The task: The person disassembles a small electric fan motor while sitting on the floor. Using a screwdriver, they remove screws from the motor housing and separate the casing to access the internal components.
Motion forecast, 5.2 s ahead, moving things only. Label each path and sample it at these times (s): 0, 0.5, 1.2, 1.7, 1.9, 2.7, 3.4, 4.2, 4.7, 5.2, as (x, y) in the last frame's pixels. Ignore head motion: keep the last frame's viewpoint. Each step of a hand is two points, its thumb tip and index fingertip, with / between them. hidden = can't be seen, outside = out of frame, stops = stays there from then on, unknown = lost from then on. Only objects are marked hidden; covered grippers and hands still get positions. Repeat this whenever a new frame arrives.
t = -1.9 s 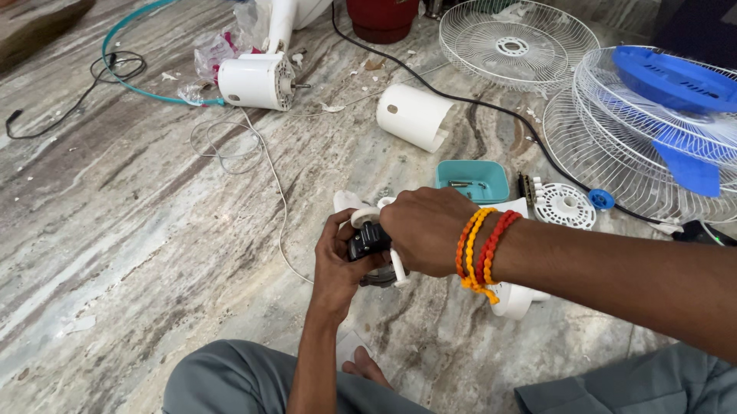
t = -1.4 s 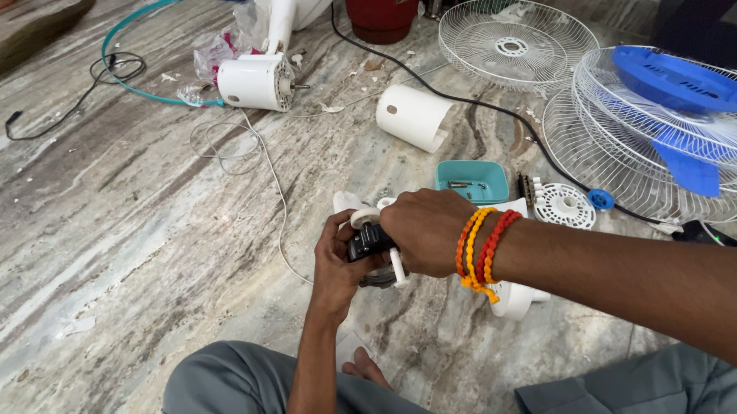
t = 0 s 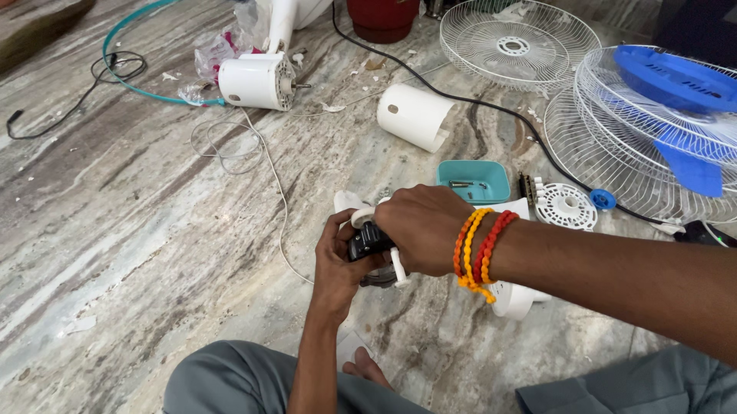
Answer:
yellow-handled screwdriver: hidden hidden hidden hidden hidden (446, 234) (424, 251) (427, 241) (498, 179) (481, 171)
right hand: (397, 261)/(407, 241) (402, 258)/(406, 237) (401, 260)/(407, 237) (411, 252)/(407, 234) (426, 245)/(419, 235) (429, 248)/(444, 263) (409, 268)/(416, 265) (420, 252)/(423, 245) (488, 196)/(487, 195) (480, 190)/(480, 191)

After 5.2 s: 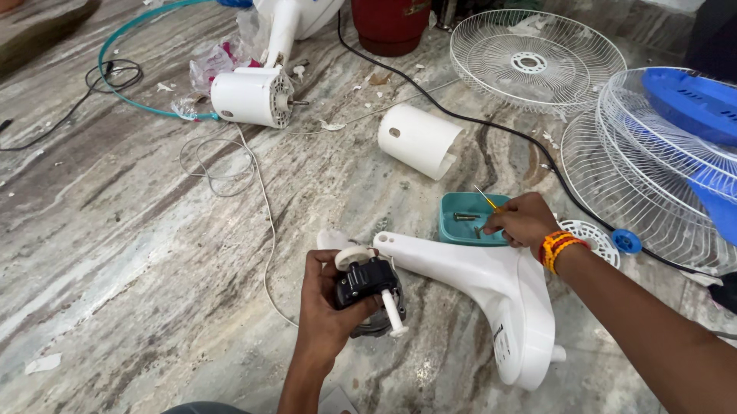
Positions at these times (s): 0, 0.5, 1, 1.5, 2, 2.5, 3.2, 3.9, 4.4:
black fan motor with white gear and knob: (367, 287) (369, 290) (373, 299) (376, 301) (382, 298) (384, 298) (384, 301) (374, 301) (373, 305)
yellow-handled screwdriver: (492, 205) (490, 206) (464, 290) (467, 337) (433, 339) (425, 336) (408, 338) (401, 338) (396, 338)
left hand: (381, 298)/(348, 260) (350, 292)/(341, 254) (376, 305)/(345, 265) (396, 328)/(368, 257) (397, 327)/(376, 254) (398, 326)/(378, 257) (400, 324)/(381, 257) (393, 325)/(377, 257) (398, 336)/(382, 262)
right hand: (490, 225)/(490, 226) (487, 221)/(485, 219) (459, 307)/(458, 290) (453, 356)/(453, 330) (427, 359)/(433, 340) (415, 355)/(426, 339) (414, 332)/(446, 333) (401, 327)/(414, 313) (407, 341)/(419, 334)

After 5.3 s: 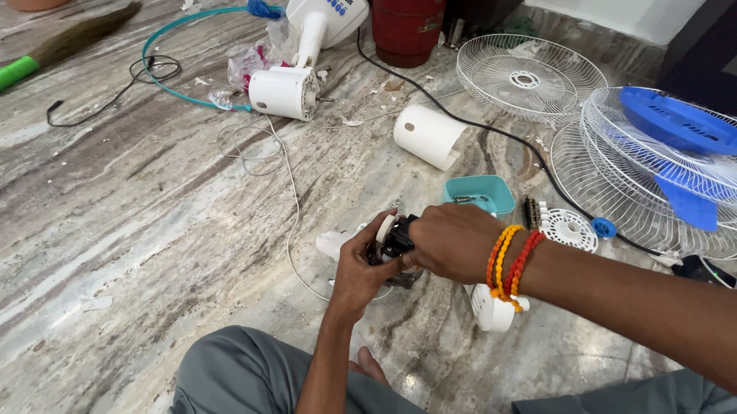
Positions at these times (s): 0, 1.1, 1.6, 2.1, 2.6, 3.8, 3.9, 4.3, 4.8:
right hand: (415, 262)/(438, 254) (419, 264)/(424, 254) (422, 255)/(426, 250) (420, 257)/(414, 251) (420, 260)/(424, 250) (414, 260)/(436, 251) stops

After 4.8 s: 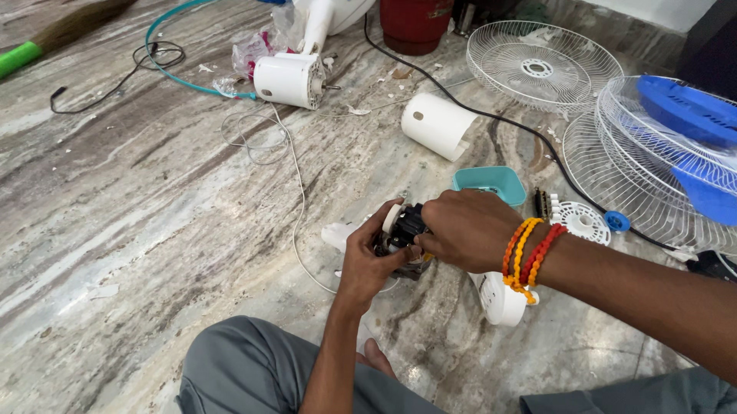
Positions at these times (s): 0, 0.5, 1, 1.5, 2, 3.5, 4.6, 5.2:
right hand: (422, 246)/(447, 240) (433, 244)/(448, 240) (428, 250)/(448, 244) (420, 254)/(445, 244) (418, 263)/(430, 244) (426, 252)/(452, 246) (421, 261)/(450, 249) (435, 249)/(452, 247)

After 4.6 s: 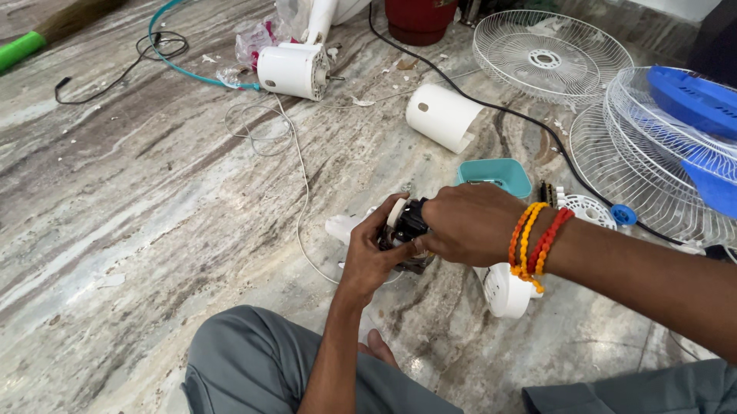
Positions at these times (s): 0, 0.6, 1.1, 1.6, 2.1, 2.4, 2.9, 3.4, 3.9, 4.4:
right hand: (422, 252)/(452, 240) (437, 240)/(454, 237) (419, 250)/(446, 240) (432, 246)/(452, 236) (421, 255)/(446, 235) (430, 241)/(441, 228) (425, 247)/(445, 239) (436, 241)/(456, 236) (422, 250)/(450, 239) (434, 241)/(455, 235)

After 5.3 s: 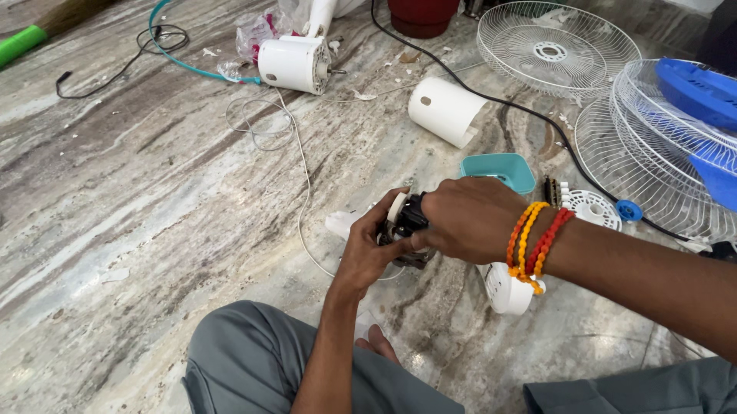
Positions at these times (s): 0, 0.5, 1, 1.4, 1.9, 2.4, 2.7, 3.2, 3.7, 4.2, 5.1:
right hand: (426, 246)/(449, 232) (444, 237)/(454, 230) (440, 239)/(440, 230) (433, 240)/(444, 227) (442, 241)/(435, 229) (426, 242)/(449, 232) (430, 244)/(441, 223) (431, 242)/(440, 228) (433, 238)/(438, 227) (430, 230)/(441, 216) (437, 229)/(453, 227)

